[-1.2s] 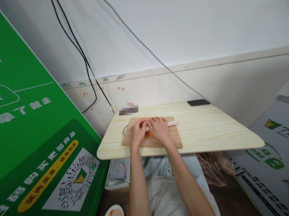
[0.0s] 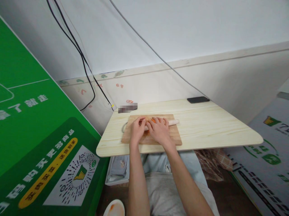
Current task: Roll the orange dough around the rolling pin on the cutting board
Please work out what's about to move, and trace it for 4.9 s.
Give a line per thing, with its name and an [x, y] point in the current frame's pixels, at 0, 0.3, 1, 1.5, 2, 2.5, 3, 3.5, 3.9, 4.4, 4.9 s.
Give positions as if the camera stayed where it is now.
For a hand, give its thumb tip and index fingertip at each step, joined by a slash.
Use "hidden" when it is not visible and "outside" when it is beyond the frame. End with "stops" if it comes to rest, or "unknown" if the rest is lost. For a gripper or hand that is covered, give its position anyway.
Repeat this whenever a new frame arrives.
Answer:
right hand: [148, 122]/[148, 123] [147, 118]/[147, 121] [147, 118]/[147, 121] [162, 119]/[159, 117] [170, 126]/[168, 126] [170, 125]/[169, 124] [170, 120]/[169, 120] [172, 126]/[172, 126] [170, 119]/[167, 120] [172, 125]/[169, 125] [171, 122]/[166, 120]

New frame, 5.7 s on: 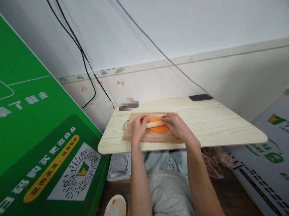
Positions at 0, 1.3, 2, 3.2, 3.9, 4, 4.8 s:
wooden rolling pin: [161, 123] [162, 128] [161, 132] [162, 127] [163, 122] stops
right hand: [163, 121]/[158, 122] [164, 127]/[157, 126] [163, 132]/[154, 134] [173, 128]/[169, 124] [175, 121]/[172, 118] [175, 119]/[171, 116] [149, 122]/[150, 117]

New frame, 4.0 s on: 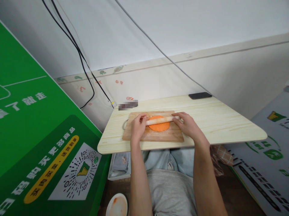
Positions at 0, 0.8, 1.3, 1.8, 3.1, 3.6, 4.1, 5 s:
left hand: [145, 117]/[147, 116] [145, 117]/[147, 115] [145, 117]/[147, 115] [145, 117]/[147, 115] [145, 116]/[147, 116] [143, 116]/[143, 112] [143, 116]/[143, 112] [144, 116]/[146, 115]
right hand: [174, 118]/[171, 115] [148, 121]/[149, 116] [150, 128]/[151, 120] [148, 122]/[149, 114] [150, 121]/[148, 115] [150, 120]/[146, 117] [148, 116]/[145, 116] [146, 125]/[145, 117]

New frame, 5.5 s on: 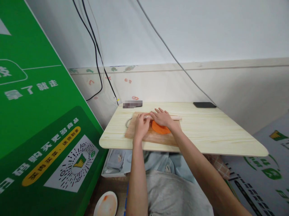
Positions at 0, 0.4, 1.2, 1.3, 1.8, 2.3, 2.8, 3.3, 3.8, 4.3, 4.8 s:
wooden rolling pin: [164, 118] [168, 122] [167, 123] [167, 122] [168, 124] [167, 120] [168, 123] [168, 126] [167, 122] [167, 123] [167, 124]
right hand: [152, 114]/[151, 112] [153, 123]/[152, 117] [153, 126]/[153, 119] [153, 121]/[153, 116] [153, 125]/[154, 118] [153, 115]/[152, 117] [153, 122]/[154, 116] [150, 129]/[152, 120] [151, 119]/[152, 117] [151, 123]/[152, 117] [152, 127]/[152, 119]

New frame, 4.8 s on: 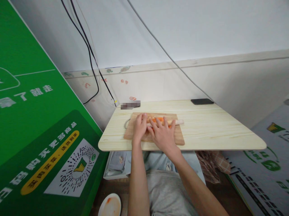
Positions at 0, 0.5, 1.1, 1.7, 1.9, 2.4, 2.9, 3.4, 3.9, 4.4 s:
left hand: [145, 114]/[148, 117] [145, 114]/[149, 117] [145, 114]/[149, 117] [145, 114]/[149, 117] [146, 114]/[149, 116] [145, 114]/[145, 112] [145, 114]/[146, 113] [146, 114]/[148, 115] [146, 114]/[149, 116] [147, 115]/[149, 117]
right hand: [149, 127]/[150, 120] [148, 119]/[149, 117] [148, 120]/[149, 116] [148, 123]/[149, 118] [148, 115]/[149, 114] [149, 126]/[151, 118] [150, 132]/[152, 121] [148, 115]/[150, 118] [149, 122]/[151, 117] [150, 126]/[152, 120]

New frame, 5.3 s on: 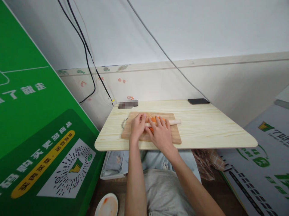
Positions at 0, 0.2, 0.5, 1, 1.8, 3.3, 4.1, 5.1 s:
right hand: [146, 127]/[149, 118] [146, 121]/[148, 117] [147, 122]/[148, 118] [147, 120]/[148, 115] [147, 119]/[149, 116] [147, 118]/[149, 114] [147, 119]/[149, 115] [147, 130]/[151, 119]

